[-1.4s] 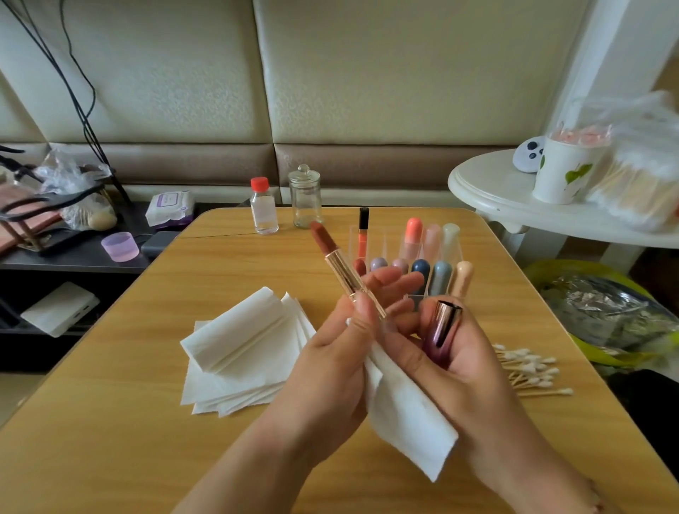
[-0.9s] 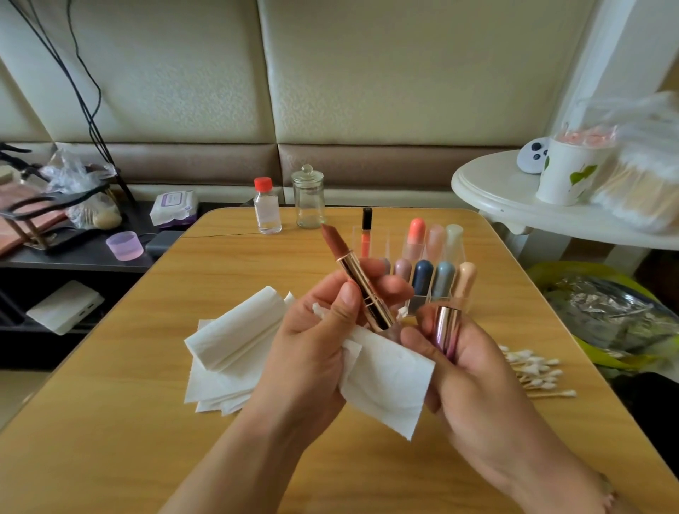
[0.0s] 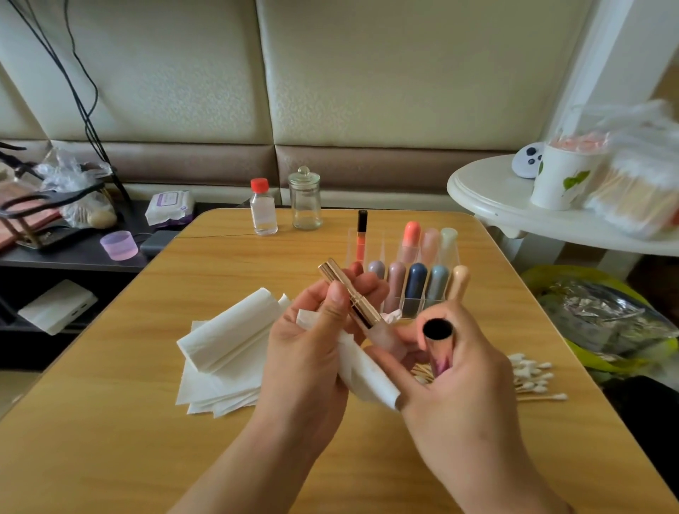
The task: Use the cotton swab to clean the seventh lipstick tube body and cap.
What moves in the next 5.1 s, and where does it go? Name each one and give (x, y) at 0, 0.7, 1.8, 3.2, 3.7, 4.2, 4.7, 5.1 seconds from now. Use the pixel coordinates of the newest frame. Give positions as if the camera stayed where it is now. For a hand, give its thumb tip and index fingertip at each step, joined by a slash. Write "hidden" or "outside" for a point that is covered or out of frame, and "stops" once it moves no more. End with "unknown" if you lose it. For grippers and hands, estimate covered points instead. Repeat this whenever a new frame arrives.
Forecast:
gold lipstick tube with frosted base: (363, 309) (389, 300) (480, 268) (457, 260) stops
metallic purple lipstick cap: (439, 346) (437, 315) (554, 250) (462, 244) stops
white folded tissue: (361, 369) (321, 416) (357, 390) (311, 289) (374, 354) (397, 371) (391, 348) (357, 357)
crumpled pink-stained tissue: (390, 316) (390, 316) (390, 316) (390, 316) (390, 316) (401, 328) (381, 329) (349, 353)
bunch of pink-stained cotton swabs: (422, 374) (422, 374) (422, 374) (422, 374) (401, 413) (452, 460) (418, 315) (373, 354)
left hand: (346, 286)/(373, 277) (388, 309)/(376, 309) (373, 314)/(371, 292) (300, 268)/(295, 271) (387, 376)/(388, 337) (395, 345)/(389, 314) (386, 340)/(392, 346) (371, 352)/(417, 339)
right hand: (359, 350)/(397, 341) (417, 325)/(431, 297) (532, 246)/(593, 235) (406, 414)/(410, 337) (419, 395)/(403, 405) (500, 424)/(433, 404) (404, 333)/(415, 334) (375, 363)/(372, 345)

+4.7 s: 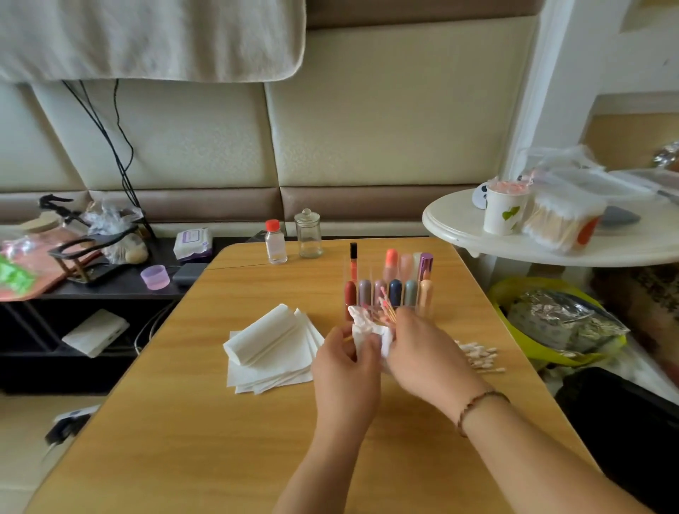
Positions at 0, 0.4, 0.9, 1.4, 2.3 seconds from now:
white folded tissue: (373, 337) (351, 342) (327, 339) (398, 324) hidden
crumpled pink-stained tissue: (361, 317) (343, 328) (323, 327) (403, 306) hidden
bunch of pink-stained cotton swabs: (387, 312) (358, 334) (363, 349) (418, 310) hidden
left hand: (370, 332)/(374, 335) (359, 338)/(390, 329) (350, 329)/(376, 323) (421, 318)/(436, 302) (657, 418)/(634, 421)
right hand: (384, 328)/(391, 328) (363, 345)/(361, 337) (351, 352)/(338, 338) (414, 323)/(388, 310) outside

